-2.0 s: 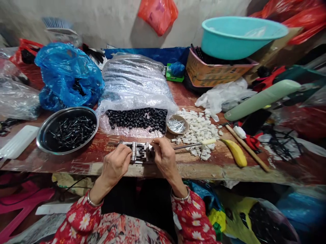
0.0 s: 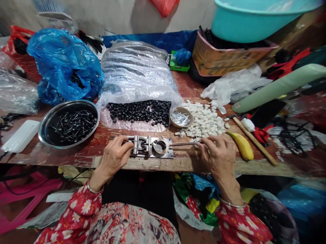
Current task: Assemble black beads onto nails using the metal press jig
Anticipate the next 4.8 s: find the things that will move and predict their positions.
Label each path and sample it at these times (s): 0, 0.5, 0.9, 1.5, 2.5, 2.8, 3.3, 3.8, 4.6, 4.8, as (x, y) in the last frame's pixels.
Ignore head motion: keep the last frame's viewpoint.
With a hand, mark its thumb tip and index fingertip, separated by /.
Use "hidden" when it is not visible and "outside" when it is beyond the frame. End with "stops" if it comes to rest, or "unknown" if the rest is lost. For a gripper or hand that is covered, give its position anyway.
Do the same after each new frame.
metal press lever with cream handle: (194, 143) (180, 178) (176, 180) (158, 185) (183, 170) (188, 166) (201, 144) (195, 139) stops
nail with black beads: hidden hidden hidden hidden hidden (126, 150) (127, 144) (68, 132) hidden hidden
left hand: (129, 147)/(132, 146) (129, 150)/(127, 136) (132, 152)/(129, 136) (132, 154)/(129, 137) (126, 150)/(130, 145) (129, 148)/(131, 148) (131, 145)/(132, 146) (74, 129)/(74, 128) (115, 123)/(116, 123) (114, 123)/(117, 122)
right hand: (198, 143)/(199, 140) (186, 189)/(191, 203) (182, 194)/(179, 201) (158, 197)/(152, 204) unknown

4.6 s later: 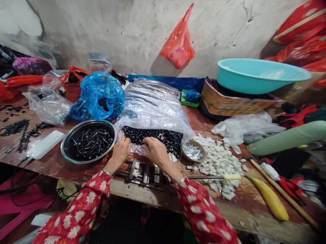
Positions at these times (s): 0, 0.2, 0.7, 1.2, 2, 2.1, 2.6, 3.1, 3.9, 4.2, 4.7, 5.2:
small black bead: hidden hidden (134, 162) (141, 165) hidden hidden hidden hidden hidden hidden hidden hidden
small black bead: hidden (138, 139) (156, 163) (154, 173) hidden hidden hidden hidden hidden hidden hidden hidden
small black bead: hidden hidden hidden hidden hidden hidden (134, 148) (133, 149) (142, 166) (140, 165) (141, 165) hidden
small black bead: hidden hidden hidden hidden hidden hidden (166, 153) (169, 154) (154, 168) (153, 168) (154, 168) hidden
left hand: (128, 144)/(130, 144) (127, 145)/(130, 144) (133, 163)/(137, 162) (138, 173)/(138, 174) (138, 175)/(142, 173) (138, 174)/(142, 173) (134, 151)/(135, 148) (136, 151)/(138, 150) (141, 165)/(145, 164) (140, 166)/(144, 166) (140, 166)/(144, 164) (140, 170)/(141, 163)
right hand: (144, 146)/(143, 146) (140, 142)/(138, 142) (157, 163)/(156, 163) (156, 176)/(155, 178) (155, 177)/(156, 182) (155, 177)/(156, 182) (169, 155)/(166, 155) (169, 157)/(167, 154) (158, 170)/(154, 169) (158, 170)/(154, 169) (155, 169)/(154, 169) (176, 161)/(173, 158)

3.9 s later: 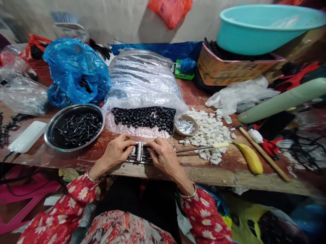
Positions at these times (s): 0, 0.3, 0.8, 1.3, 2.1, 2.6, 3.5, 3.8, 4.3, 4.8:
metal press lever with cream handle: (201, 148) (201, 148) (201, 148) (201, 148) (201, 148) (201, 148) (201, 148) (201, 148) (201, 148) (202, 155)
thin silver nail: hidden hidden hidden hidden (184, 116) (166, 132) (140, 148) (138, 151) hidden hidden
left hand: (132, 145)/(137, 144) (132, 146)/(136, 146) (132, 147)/(136, 144) (132, 150)/(133, 144) (132, 150)/(133, 143) (132, 151)/(134, 143) (132, 152)/(134, 144) (132, 154)/(134, 144) (132, 153)/(133, 145) (140, 152)/(141, 148)
right hand: (150, 148)/(147, 147) (150, 148)/(146, 148) (147, 148)/(146, 148) (167, 138)/(164, 135) (186, 119)/(185, 122) (169, 132)/(167, 136) (143, 148)/(141, 150) (140, 152)/(139, 154) (160, 148)/(157, 147) (205, 155)/(206, 154)

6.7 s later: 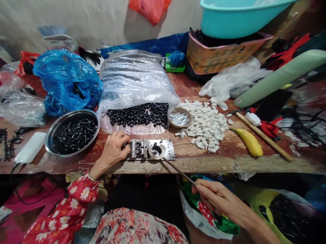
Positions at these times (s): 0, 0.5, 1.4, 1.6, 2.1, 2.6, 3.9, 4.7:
metal press lever with cream handle: (187, 178) (188, 178) (188, 178) (189, 178) (189, 178) (184, 181) (179, 181) (175, 183)
left hand: (127, 144)/(129, 144) (129, 144)/(130, 144) (135, 142)/(134, 144) (135, 143)/(135, 144) (135, 142)/(135, 144) (131, 150)/(130, 138) (127, 146)/(130, 143) (133, 158)/(130, 139)
right hand: (195, 184)/(200, 198) (195, 185)/(197, 197) (195, 186)/(198, 197) (195, 186)/(200, 197) (195, 186)/(200, 197) (190, 190)/(185, 197) (186, 191)/(182, 199) (182, 197)/(177, 202)

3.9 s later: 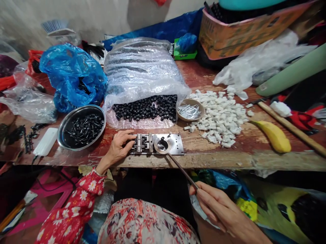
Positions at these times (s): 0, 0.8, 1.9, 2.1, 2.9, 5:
metal press lever with cream handle: (187, 177) (183, 179) (179, 177) (179, 176) (208, 142) (210, 138)
nail with black beads: hidden hidden hidden (128, 148) (125, 142) hidden
left hand: (133, 141)/(136, 138) (139, 153)/(136, 134) (137, 148)/(135, 135) (134, 148)/(137, 141) (130, 141)/(130, 140) (145, 143)/(159, 139)
right hand: (195, 187)/(190, 194) (191, 193)/(185, 197) unknown

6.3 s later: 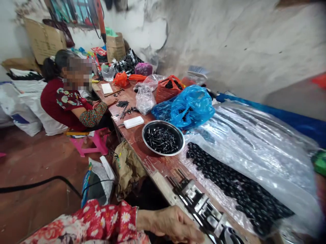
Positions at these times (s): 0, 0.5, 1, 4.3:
left hand: (207, 242)/outside outside/(194, 243) (204, 218)/(204, 211) (188, 176)/(187, 176)

